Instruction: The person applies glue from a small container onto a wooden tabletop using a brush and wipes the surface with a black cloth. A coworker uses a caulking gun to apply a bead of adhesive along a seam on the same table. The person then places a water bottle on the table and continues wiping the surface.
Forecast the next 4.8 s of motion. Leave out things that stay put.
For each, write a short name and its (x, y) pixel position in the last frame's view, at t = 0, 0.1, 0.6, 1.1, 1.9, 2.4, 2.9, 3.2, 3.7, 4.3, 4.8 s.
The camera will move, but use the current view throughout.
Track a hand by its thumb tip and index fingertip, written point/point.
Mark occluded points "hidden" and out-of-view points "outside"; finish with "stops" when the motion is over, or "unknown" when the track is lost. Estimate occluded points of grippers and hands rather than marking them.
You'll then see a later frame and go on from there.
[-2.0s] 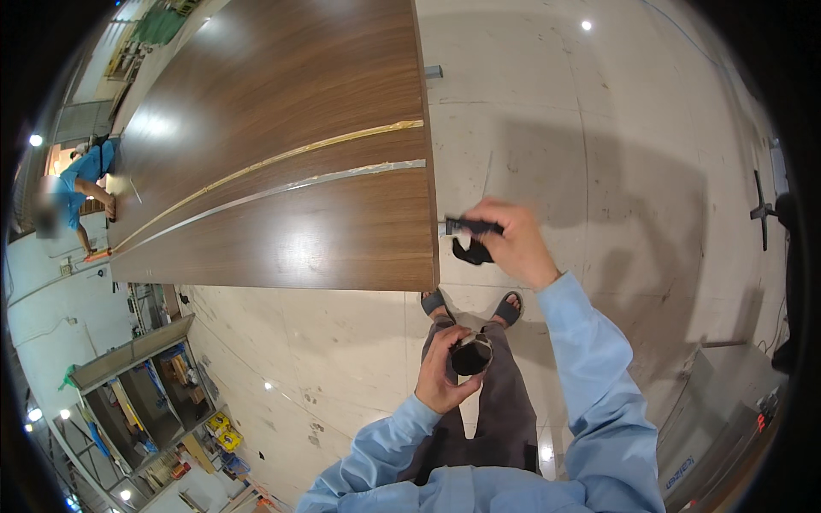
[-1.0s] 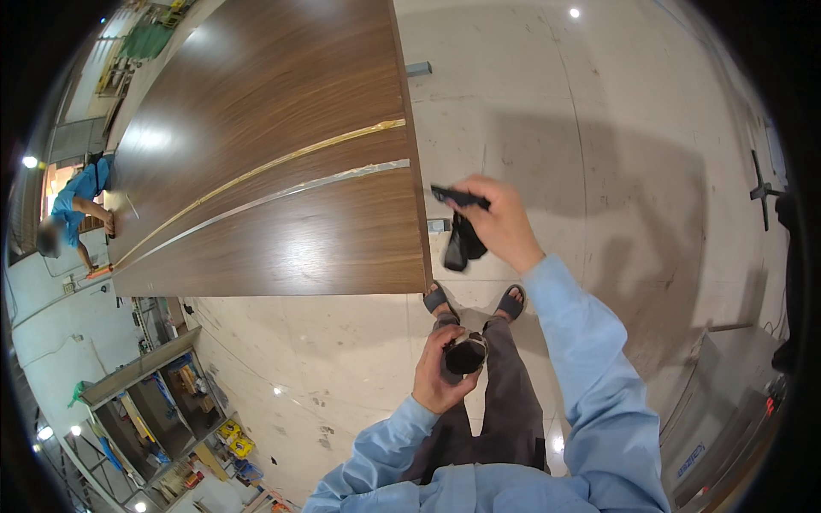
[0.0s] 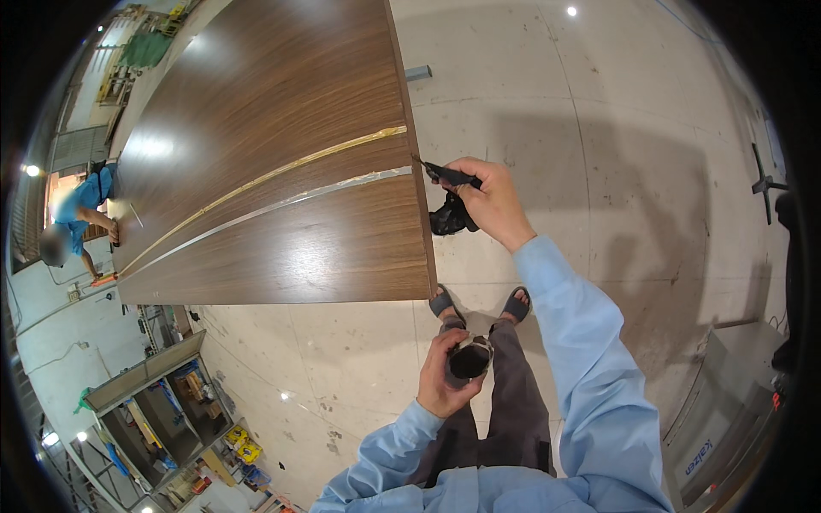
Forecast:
small glue container: (468, 359) (468, 358) (469, 358) (508, 334) (521, 245) (523, 222) (522, 215) (518, 210) (516, 200) (501, 195) (517, 177)
black-handled applicator tool: (450, 174) (455, 204) (474, 274) (463, 162) (444, 85) (437, 74) (433, 51) (431, 32) (428, 26) outside (519, 38)
long black cloth: (452, 215) (456, 230) (485, 286) (465, 201) (454, 115) (449, 109) (449, 76) (447, 49) (458, 50) (424, 20) (498, 61)
left hand: (478, 372)/(463, 334) (478, 372)/(463, 333) (481, 373)/(464, 334) (518, 353)/(501, 308) (537, 265)/(506, 218) (542, 236)/(503, 195) (543, 228)/(502, 190) (540, 223)/(498, 186) (537, 213)/(495, 178) (526, 204)/(483, 172) (542, 190)/(494, 156)
right hand: (453, 193)/(444, 184) (458, 213)/(448, 204) (477, 273)/(468, 262) (457, 167)/(457, 160) (440, 93)/(434, 87) (443, 89)/(431, 82) (434, 51)/(424, 47) (435, 33)/(423, 28) (439, 24)/(419, 19) outside (515, 44)/(516, 46)

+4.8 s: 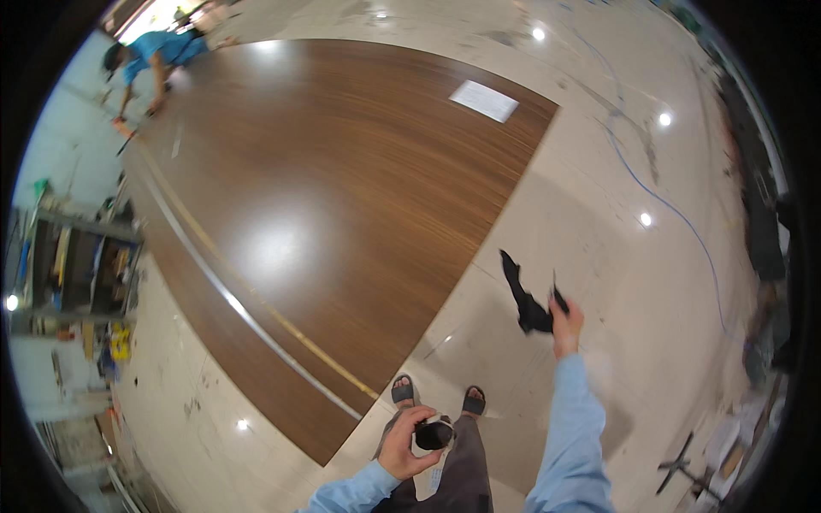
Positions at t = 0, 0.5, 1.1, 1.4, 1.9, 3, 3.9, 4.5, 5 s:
small glue container: (434, 433) (417, 487) (256, 498) (215, 476) (150, 417) (98, 260) (107, 184) (112, 179) (125, 184)
black-handled applicator tool: (559, 298) hidden hidden hidden (285, 308) (209, 242) (142, 173) (118, 154) (139, 169)
long black cloth: (526, 301) (506, 346) (484, 389) (399, 370) (278, 331) (190, 251) (129, 183) (111, 162) (128, 169)
left hand: (442, 449)/(433, 413) (430, 501)/(410, 470) (268, 502)/(245, 490) (222, 477)/(206, 470) (154, 415)/(147, 414) (100, 260)/(97, 258) (109, 182)/(106, 183) (114, 177)/(110, 180) (126, 182)/(123, 185)
right hand: (550, 302)/(551, 300) (539, 432)/(546, 425) (473, 409)/(484, 392) (391, 402)/(402, 386) (263, 328)/(271, 315) (185, 246)/(194, 239) (128, 175)/(131, 175) (110, 158)/(112, 158) (129, 169)/(130, 167)

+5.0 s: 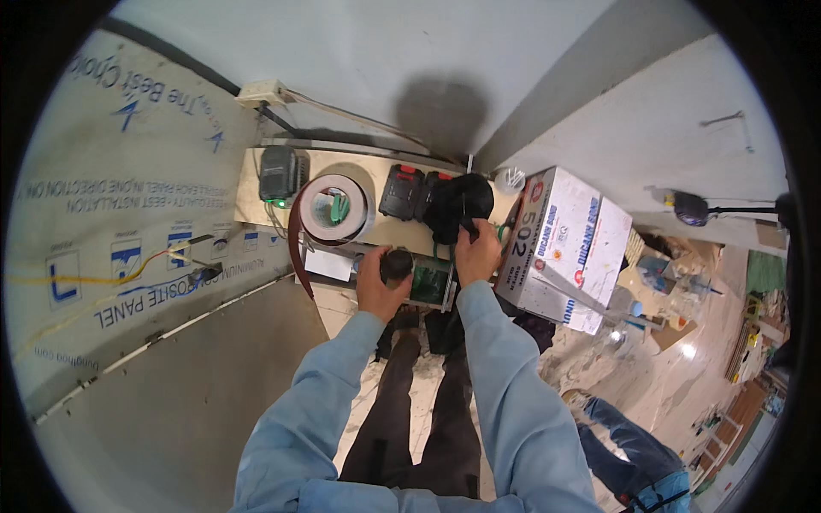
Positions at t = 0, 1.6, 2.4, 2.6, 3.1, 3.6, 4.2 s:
black-handled applicator tool: (468, 223) (449, 274) stops
long black cloth: (458, 205) (460, 228) stops
small black cloth: hidden (599, 265) (630, 297) (622, 319) (503, 405) (509, 448) outside
labelled plastic bottle with blue cap: hidden (617, 299) (617, 299) (617, 299) (604, 282) (683, 392) outside
left hand: (408, 277)/(387, 249) (350, 308)/(331, 287) (591, 326)/(604, 308) (607, 313)/(623, 289) (605, 275)/(616, 256) (695, 378)/(712, 357) outside
right hand: (463, 229)/(472, 221) (494, 356)/(492, 346) (640, 308)/(639, 301) (637, 335)/(635, 322) (517, 411)/(514, 412) (526, 460)/(527, 455) outside

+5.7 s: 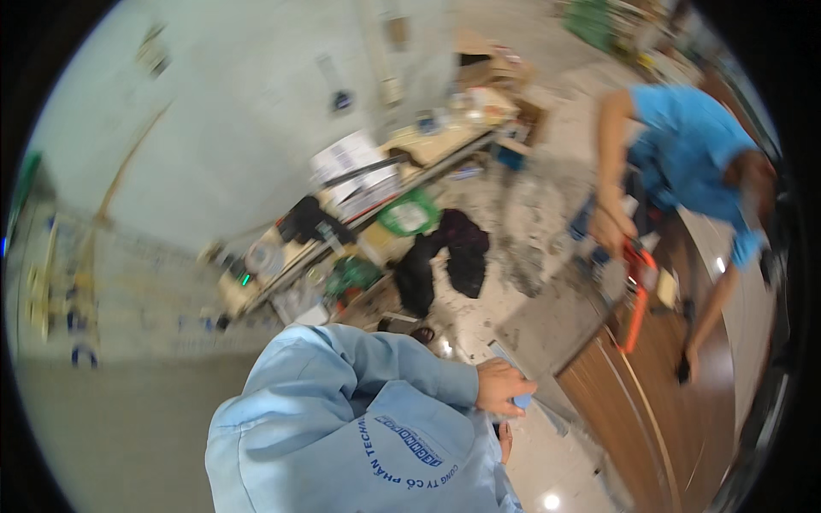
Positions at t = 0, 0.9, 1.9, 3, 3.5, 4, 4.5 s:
small black cloth: hidden hidden (487, 320) (474, 182) (438, 375) (521, 509) outside
clear plastic bottle with white cap: hidden (315, 184) (315, 184) (504, 191) (417, 356) (473, 425) (486, 491)
left hand: (516, 414)/(519, 392) (333, 330)/(323, 329) (363, 365)/(356, 359) (382, 291)/(376, 274) (416, 360)/(443, 330) (484, 479)/(516, 467) outside
right hand: (509, 443)/(506, 430) (514, 407)/(521, 411) (488, 303)/(496, 316) (473, 170)/(486, 169) (443, 342)/(447, 335) (537, 510)/(533, 503) outside

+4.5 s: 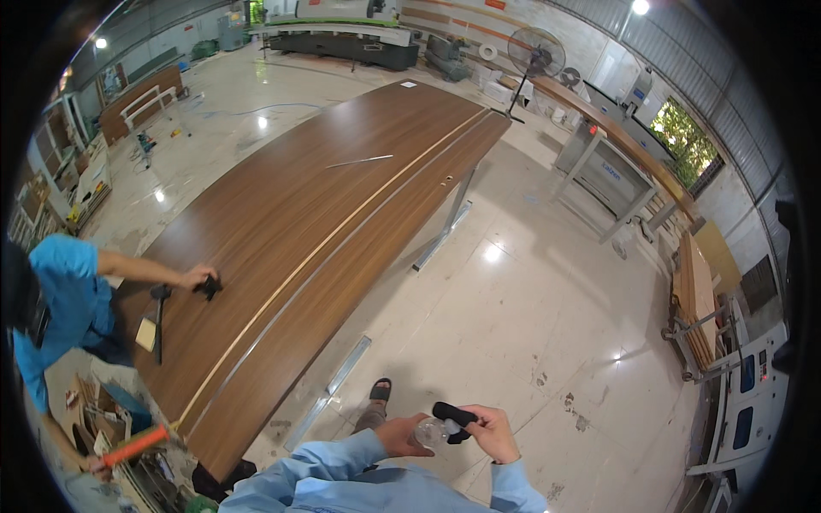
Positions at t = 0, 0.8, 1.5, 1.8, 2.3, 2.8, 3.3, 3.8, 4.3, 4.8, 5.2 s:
small black cloth: (454, 417) (560, 254) (549, 170) (534, 147) (492, 137) (500, 133) (487, 132) (498, 131) (484, 123) (479, 123) (477, 120)
clear plastic bottle with white cap: (434, 432) (513, 284) (540, 197) (529, 168) (514, 160) (518, 152) (485, 131) (482, 144) (479, 135) stops
left hand: (432, 456)/(430, 422) (540, 263)/(529, 262) (549, 180)/(536, 183) (537, 159)/(522, 160) (524, 149)/(508, 148) (523, 143)/(511, 146) (484, 128)/(478, 131) (480, 143)/(479, 152) (485, 149)/(489, 164) (487, 144)/(491, 157) (486, 143)/(491, 157)
right hand: (464, 426)/(456, 410) (565, 252)/(560, 251) (553, 172)/(550, 170) (537, 150)/(535, 147) (498, 137)/(495, 134) (500, 135)/(498, 133) (490, 133)/(487, 130) (497, 130)/(496, 129) (486, 124)/(483, 123) (477, 123)/(474, 122) (475, 123)/(474, 121)

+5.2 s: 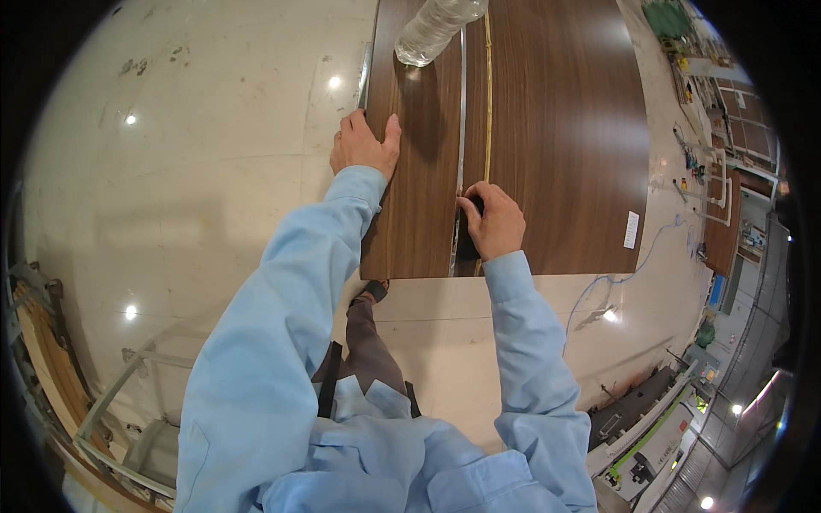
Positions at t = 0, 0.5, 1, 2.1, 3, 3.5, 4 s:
small black cloth: (468, 224) (469, 221) (468, 209) (466, 262) (465, 254) (466, 233) (468, 269)
right hand: (466, 197)/(474, 199) (466, 191)/(475, 190) (467, 186)/(474, 187) (461, 243)/(469, 239) (462, 233)/(468, 233) (465, 207)/(470, 205) (450, 249)/(462, 244)

